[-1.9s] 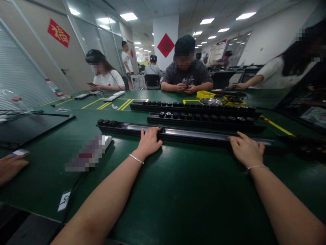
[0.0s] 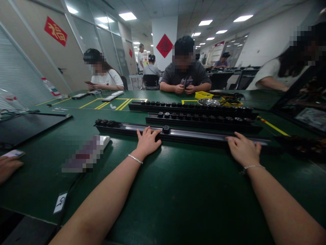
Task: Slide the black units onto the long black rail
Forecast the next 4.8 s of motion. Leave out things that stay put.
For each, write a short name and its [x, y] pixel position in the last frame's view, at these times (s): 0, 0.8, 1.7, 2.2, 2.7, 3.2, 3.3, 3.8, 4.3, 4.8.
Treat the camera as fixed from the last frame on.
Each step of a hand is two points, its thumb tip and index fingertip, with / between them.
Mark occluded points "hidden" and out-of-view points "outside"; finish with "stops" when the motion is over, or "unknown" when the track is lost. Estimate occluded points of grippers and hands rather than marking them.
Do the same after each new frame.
round black plastic unit: [166, 129] [166, 129] [166, 129] [166, 129] [170, 128] [170, 129] [170, 128] [171, 129] [173, 129] [173, 130]
right hand: [229, 138]/[226, 140] [229, 138]/[225, 139] [209, 141]/[205, 136] [179, 142]/[174, 134] [179, 142]/[174, 134] [179, 142]/[174, 134] [179, 142]/[174, 134] [180, 142]/[175, 134] [182, 142]/[177, 135] [183, 142]/[177, 135]

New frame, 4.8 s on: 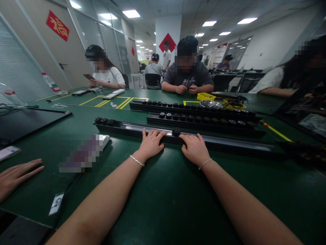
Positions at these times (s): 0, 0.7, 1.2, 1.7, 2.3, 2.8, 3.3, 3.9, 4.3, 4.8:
round black plastic unit: [177, 133] [182, 133] [186, 133] [188, 134] [188, 134] [190, 134] [194, 134] [195, 135] stops
right hand: [184, 144]/[179, 137] [188, 143]/[184, 138] [193, 142]/[188, 139] [194, 142]/[189, 139] [195, 143]/[190, 139] [192, 141]/[192, 140] [197, 138]/[197, 141] [198, 135]/[199, 135] [193, 135]/[191, 130] [196, 135]/[194, 130]

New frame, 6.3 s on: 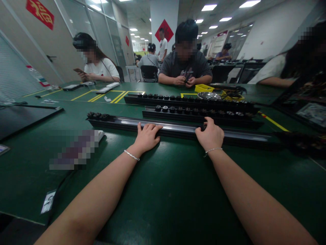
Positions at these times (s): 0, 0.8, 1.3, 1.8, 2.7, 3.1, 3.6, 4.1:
round black plastic unit: [203, 127] [208, 127] [213, 128] [214, 127] [219, 128] [222, 128] [225, 128] [230, 129]
right hand: [200, 128]/[204, 118] [204, 128]/[207, 121] [209, 129]/[213, 124] [211, 130]/[215, 122] [215, 130]/[218, 122] [218, 131]/[222, 122] [220, 131]/[225, 122] [225, 132]/[229, 123]

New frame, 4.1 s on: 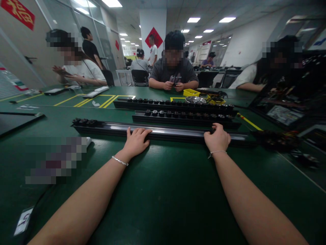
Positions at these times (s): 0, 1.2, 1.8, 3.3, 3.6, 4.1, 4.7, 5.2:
round black plastic unit: [213, 130] [218, 131] [221, 132] [228, 133] [230, 133] [231, 133] [234, 133] [236, 133]
right hand: [209, 133]/[212, 125] [213, 133]/[218, 127] [214, 133]/[221, 128] [222, 134]/[226, 129] [224, 134]/[229, 129] [225, 134]/[230, 129] [227, 135]/[233, 130] [230, 135]/[234, 130]

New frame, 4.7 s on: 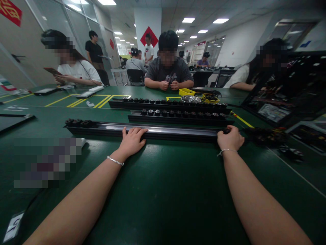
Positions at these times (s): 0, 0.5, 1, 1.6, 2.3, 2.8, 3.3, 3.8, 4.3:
round black plastic unit: [227, 131] [229, 130] [231, 131] [234, 131] [240, 132] [242, 133] [243, 132] [247, 133] [248, 133]
right hand: [221, 132]/[226, 128] [224, 132]/[228, 128] [225, 133]/[231, 128] [228, 133]/[233, 129] [231, 134]/[239, 130] [233, 134]/[243, 130] [234, 133]/[244, 131] [238, 134]/[246, 132] [239, 134]/[248, 132]

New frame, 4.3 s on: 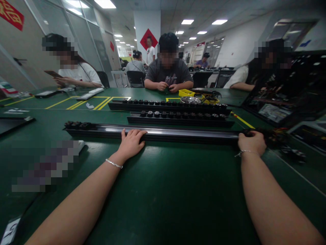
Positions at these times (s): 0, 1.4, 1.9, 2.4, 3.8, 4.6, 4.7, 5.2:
round black plastic unit: [249, 134] [290, 145] [284, 150] [288, 147] hidden hidden hidden hidden
round black plastic unit: [85, 125] [85, 125] [85, 125] [85, 125] [86, 127] [103, 129] [105, 129] [109, 127]
right hand: [240, 135]/[248, 133] [276, 146]/[293, 142] [275, 149]/[283, 149] [276, 144]/[293, 138] [213, 137]/[212, 134] [212, 134]/[211, 136] [212, 134]/[212, 137] [207, 135]/[207, 136]

